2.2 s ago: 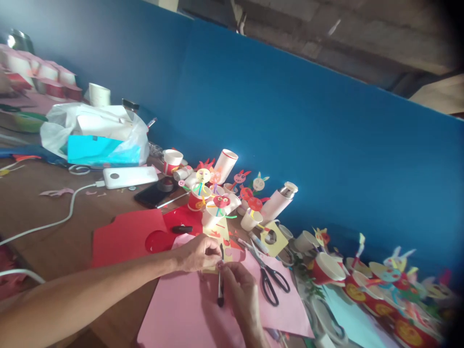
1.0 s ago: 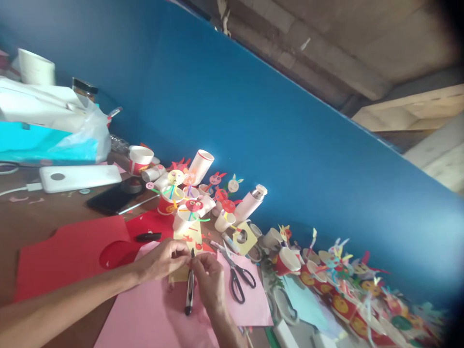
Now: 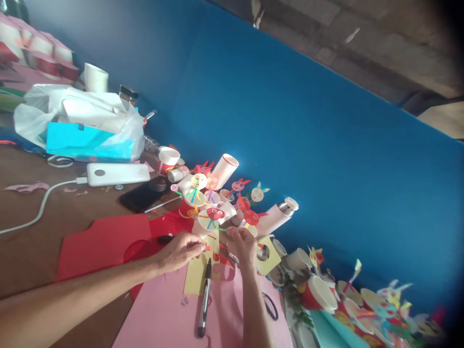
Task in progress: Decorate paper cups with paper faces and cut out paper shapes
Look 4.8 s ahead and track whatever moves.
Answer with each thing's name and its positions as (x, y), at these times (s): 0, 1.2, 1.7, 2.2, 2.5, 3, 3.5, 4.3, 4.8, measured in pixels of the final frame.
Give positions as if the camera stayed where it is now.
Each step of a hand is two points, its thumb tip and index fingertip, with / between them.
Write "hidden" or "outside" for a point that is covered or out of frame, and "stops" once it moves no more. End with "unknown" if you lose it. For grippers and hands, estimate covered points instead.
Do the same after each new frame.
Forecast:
left hand: (207, 246)/(198, 258) (213, 250)/(210, 258) unknown
right hand: (232, 228)/(230, 230) (231, 232)/(235, 232) (230, 240)/(235, 236) unknown

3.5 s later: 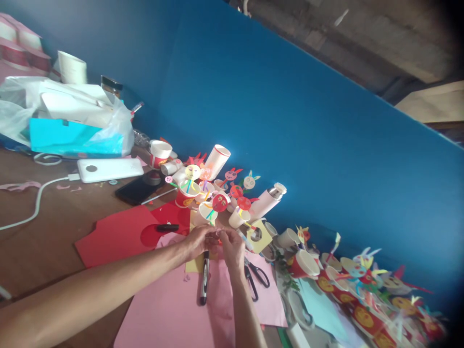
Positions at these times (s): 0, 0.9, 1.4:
right hand: (223, 232)/(218, 234) (254, 243)/(251, 242) (251, 252)/(249, 251)

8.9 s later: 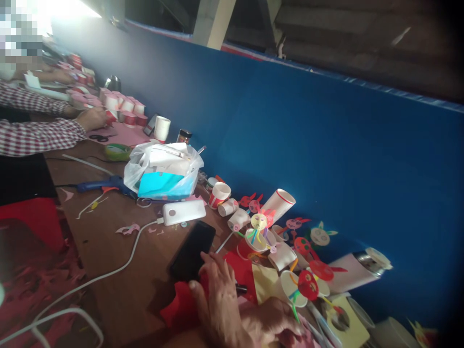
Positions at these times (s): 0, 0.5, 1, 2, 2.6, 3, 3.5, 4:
white paper cup with red paper face: (297, 291) (296, 286) (296, 283) (287, 280) (274, 282) (279, 277) (279, 283) (274, 287)
right hand: (195, 283)/(198, 272) (236, 316)/(230, 304) outside (303, 312)/(296, 313) (295, 312)/(290, 313) (317, 313)/(302, 318) (299, 314)/(292, 320) (294, 312)/(288, 319)

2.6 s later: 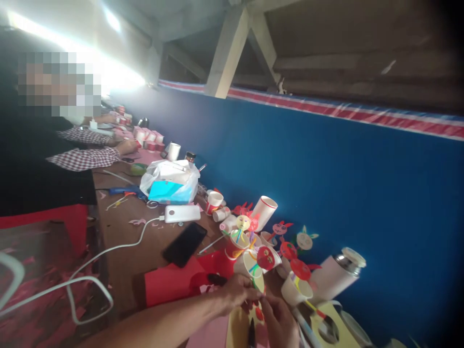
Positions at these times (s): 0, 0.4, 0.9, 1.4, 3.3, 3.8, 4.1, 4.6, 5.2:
black and silver marker pen: (252, 334) (252, 334) (252, 334) (252, 334) hidden hidden hidden (309, 346) outside
right hand: (263, 295)/(262, 301) (279, 294)/(269, 302) (265, 296)/(262, 306) (263, 296)/(261, 308) unknown

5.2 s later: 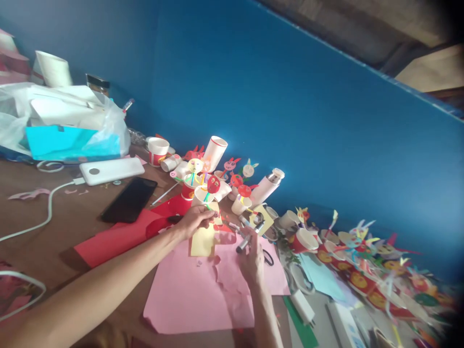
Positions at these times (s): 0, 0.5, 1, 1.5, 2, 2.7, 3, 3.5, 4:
white paper cup with red paper face: (204, 200) (198, 189) (197, 183) (199, 182) (192, 181) (190, 186) (184, 187) (181, 190) (178, 184)
black and silver marker pen: (249, 238) (234, 244) (221, 245) (190, 225) (182, 224) stops
left hand: (216, 213)/(214, 217) (209, 201)/(209, 203) (205, 192)/(205, 192) (208, 191)/(206, 191) (202, 188)/(201, 188) (204, 201)/(203, 207) (203, 201)/(201, 209) (201, 204)/(198, 212) (197, 199)/(196, 208)
right hand: (243, 248)/(243, 230) (237, 252)/(228, 238) (227, 251)/(214, 236) (201, 236)/(198, 226) (193, 228)/(188, 233) (229, 228)/(225, 230) (236, 223)/(234, 224) (278, 226)/(273, 227) (257, 231)/(254, 234)

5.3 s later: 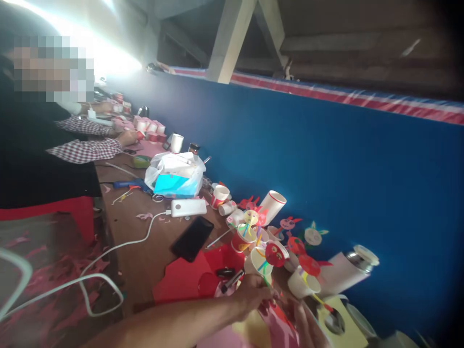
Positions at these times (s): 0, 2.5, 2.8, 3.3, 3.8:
white paper cup with red paper face: (258, 266) (268, 272) stops
left hand: (279, 292)/(275, 297) (277, 308)/(272, 313) (245, 285)/(251, 265) (245, 266)/(246, 264) (231, 270)/(228, 273)
right hand: (298, 308)/(288, 298) (286, 301)/(286, 303) (289, 307)/(286, 307) (287, 309)/(287, 300) (285, 311)/(280, 317)

